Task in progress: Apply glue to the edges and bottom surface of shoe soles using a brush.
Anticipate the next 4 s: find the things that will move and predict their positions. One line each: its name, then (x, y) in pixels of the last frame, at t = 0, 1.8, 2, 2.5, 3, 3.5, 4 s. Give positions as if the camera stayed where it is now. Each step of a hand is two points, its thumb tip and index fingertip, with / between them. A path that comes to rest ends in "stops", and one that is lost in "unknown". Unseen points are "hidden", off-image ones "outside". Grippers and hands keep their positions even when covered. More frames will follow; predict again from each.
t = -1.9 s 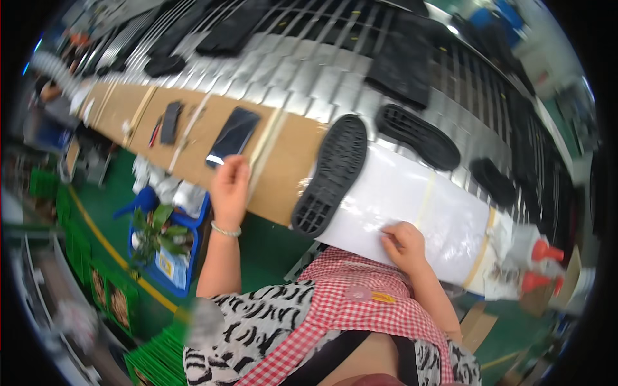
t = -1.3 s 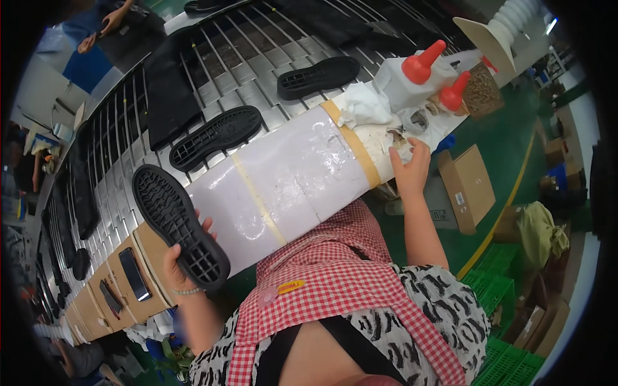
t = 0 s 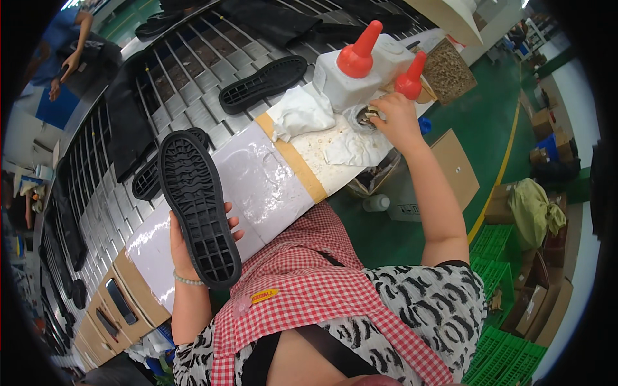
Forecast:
black rubber shoe sole: (199, 208) (235, 250) (235, 251) (232, 248) (236, 229) (232, 202) (214, 189)
small glue brush: (372, 115) (225, 213) (228, 207) (233, 187) (238, 164) (238, 143) (237, 188)
left hand: (171, 210)/(212, 191) (206, 231)/(254, 243) (206, 232)/(254, 245) (204, 229)/(251, 241) (206, 217)/(247, 221) (209, 205)/(240, 199) (196, 198)/(215, 186)
right hand: (376, 119)/(375, 103) (251, 228)/(234, 229) (254, 222)/(237, 220) (258, 197)/(239, 194) (252, 166)/(235, 156) (242, 149)/(247, 133) (239, 195)/(244, 176)

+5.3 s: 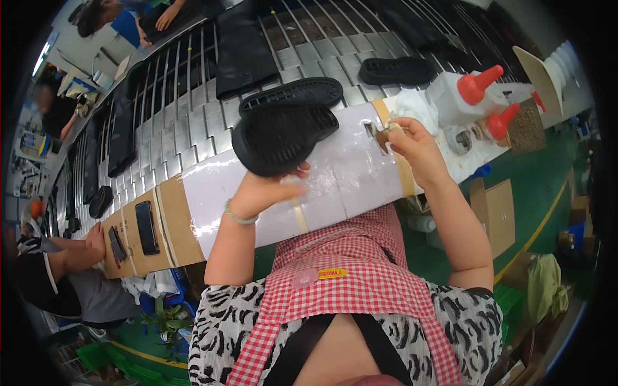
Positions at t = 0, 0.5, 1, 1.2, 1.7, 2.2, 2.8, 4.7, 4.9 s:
black rubber shoe sole: (283, 137) (316, 181) (332, 183) (336, 183) (330, 173) (313, 144) (249, 143) (161, 169) (161, 169)
small glue brush: (382, 134) (375, 123) (354, 123) (356, 135) (353, 172) (342, 204) (372, 156) (343, 168) (349, 165)
left hand: (299, 185)/(304, 146) (283, 180)/(317, 178) (313, 191)/(337, 189) (319, 194)/(337, 186) (317, 185)/(330, 171) (300, 172)/(316, 149) (232, 149)/(252, 133) (243, 143)/(243, 144) (242, 144)/(243, 145)
right hand: (390, 134)/(389, 124) (376, 130)/(382, 110) (353, 128)/(363, 116) (354, 135)/(367, 127) (353, 179)/(363, 165) (346, 210)/(347, 194) (376, 164)/(375, 137) (353, 175)/(348, 156) (355, 171)/(352, 156)

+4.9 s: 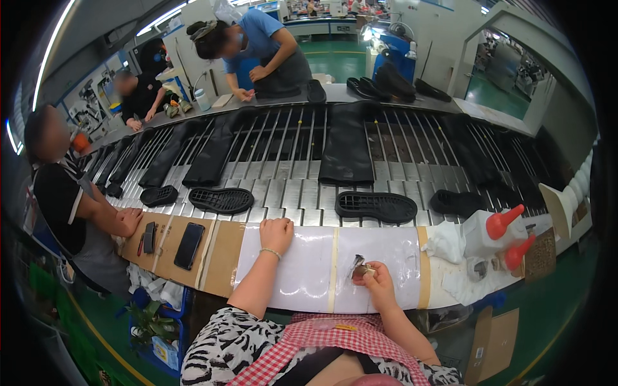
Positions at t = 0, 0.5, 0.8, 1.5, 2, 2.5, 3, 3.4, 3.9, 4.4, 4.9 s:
small glue brush: (361, 269) (362, 271) (363, 272) (365, 272) (363, 274) (362, 274) (359, 274) (355, 275) (354, 276) (349, 275) (347, 276)
left hand: (290, 223)/(289, 224) (290, 224)/(289, 225) (292, 224)/(290, 225) (290, 224)/(289, 227) (290, 224)/(289, 227) (289, 224)/(288, 225) (274, 214)/(275, 211) (150, 202)/(161, 190) (294, 228)/(292, 224) (294, 229)/(291, 230) (292, 229)/(290, 229)
right hand: (364, 274)/(366, 264) (366, 276)/(367, 267) (368, 276)/(368, 268) (368, 276)/(369, 267) (368, 276)/(369, 267) (368, 276)/(369, 266) (365, 277)/(364, 268) (361, 278)/(360, 269) (358, 279)/(360, 268) (354, 279)/(355, 268) (352, 278)/(353, 268)

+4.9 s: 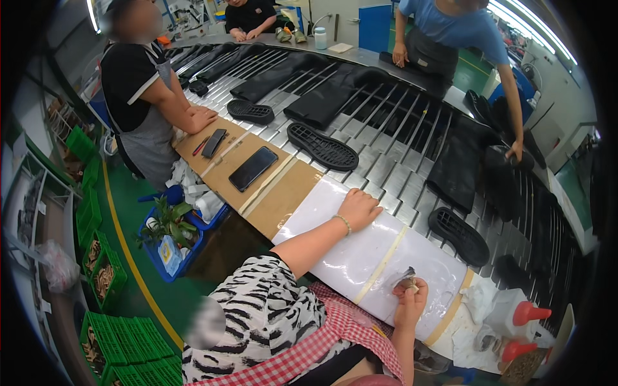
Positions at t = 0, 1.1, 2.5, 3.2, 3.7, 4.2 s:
small glue brush: (406, 283) (404, 279) (398, 277) (383, 269) (372, 271) (381, 267)
left hand: (378, 209)/(375, 207) (252, 123)/(260, 120) (373, 216)/(376, 200) (364, 211)/(364, 195) (356, 212)/(356, 196) (364, 210)/(362, 195)
right hand: (410, 288)/(413, 279) (406, 286)/(411, 276) (401, 283)/(406, 274) (386, 277)/(391, 265) (376, 279)/(382, 267) (382, 275)/(389, 265)

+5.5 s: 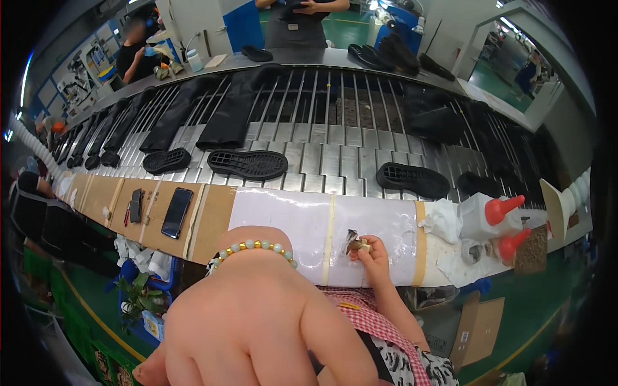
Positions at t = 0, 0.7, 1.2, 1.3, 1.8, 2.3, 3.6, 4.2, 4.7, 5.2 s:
black rubber shoe sole: (166, 161) (166, 161) (166, 161) (166, 161) (166, 161) (166, 161) (171, 138) (270, 178) (312, 214) (316, 220)
small glue brush: (356, 243) (350, 243) (352, 246) (351, 241) (338, 233) (337, 236) (319, 233) (438, 251) (462, 254) (455, 253)
left hand: outside/(219, 373) (152, 385)/outside (284, 215)/(288, 210) (249, 189)/(251, 188) (211, 159)/(209, 161) (212, 143)/(205, 141) (168, 153)/(176, 132) (239, 171)/(283, 174) (278, 196)/(321, 210) (286, 202)/(325, 219)
right hand: (359, 250)/(361, 238) (356, 250)/(357, 238) (356, 250)/(357, 239) (353, 246)/(356, 235) (340, 236)/(343, 228) (337, 240)/(343, 231) (322, 240)/(325, 228) (433, 260)/(445, 246) (466, 259)/(475, 250) (458, 258)/(465, 249)

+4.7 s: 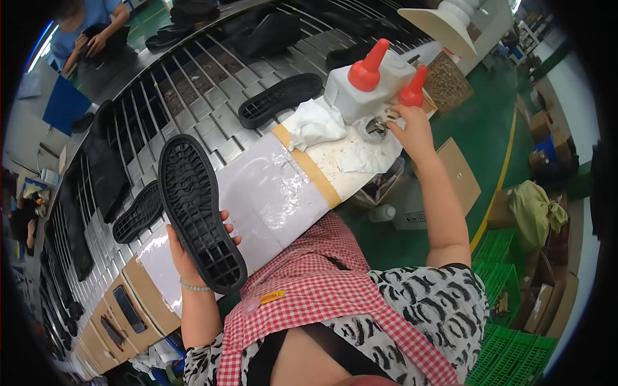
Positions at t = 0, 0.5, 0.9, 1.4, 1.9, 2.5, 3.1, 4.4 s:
black rubber shoe sole: (200, 214) (211, 214) (233, 224) (245, 244) (245, 252) (245, 252) (247, 230) (199, 192)
small glue brush: (384, 123) (376, 127) (397, 120) (254, 213) (240, 225) (252, 195) (266, 159) (261, 231)
left hand: (164, 225)/(208, 201) (176, 223)/(220, 205) (202, 211)/(246, 207) (217, 221)/(263, 230) (217, 223)/(264, 235) (217, 225)/(263, 236) (218, 214)/(262, 221) (199, 208)/(207, 187)
right hand: (392, 124)/(395, 110) (383, 129)/(383, 116) (400, 132)/(401, 115) (283, 216)/(264, 212) (266, 233)/(250, 234) (276, 203)/(256, 202) (277, 164)/(266, 150) (267, 236)/(268, 221)

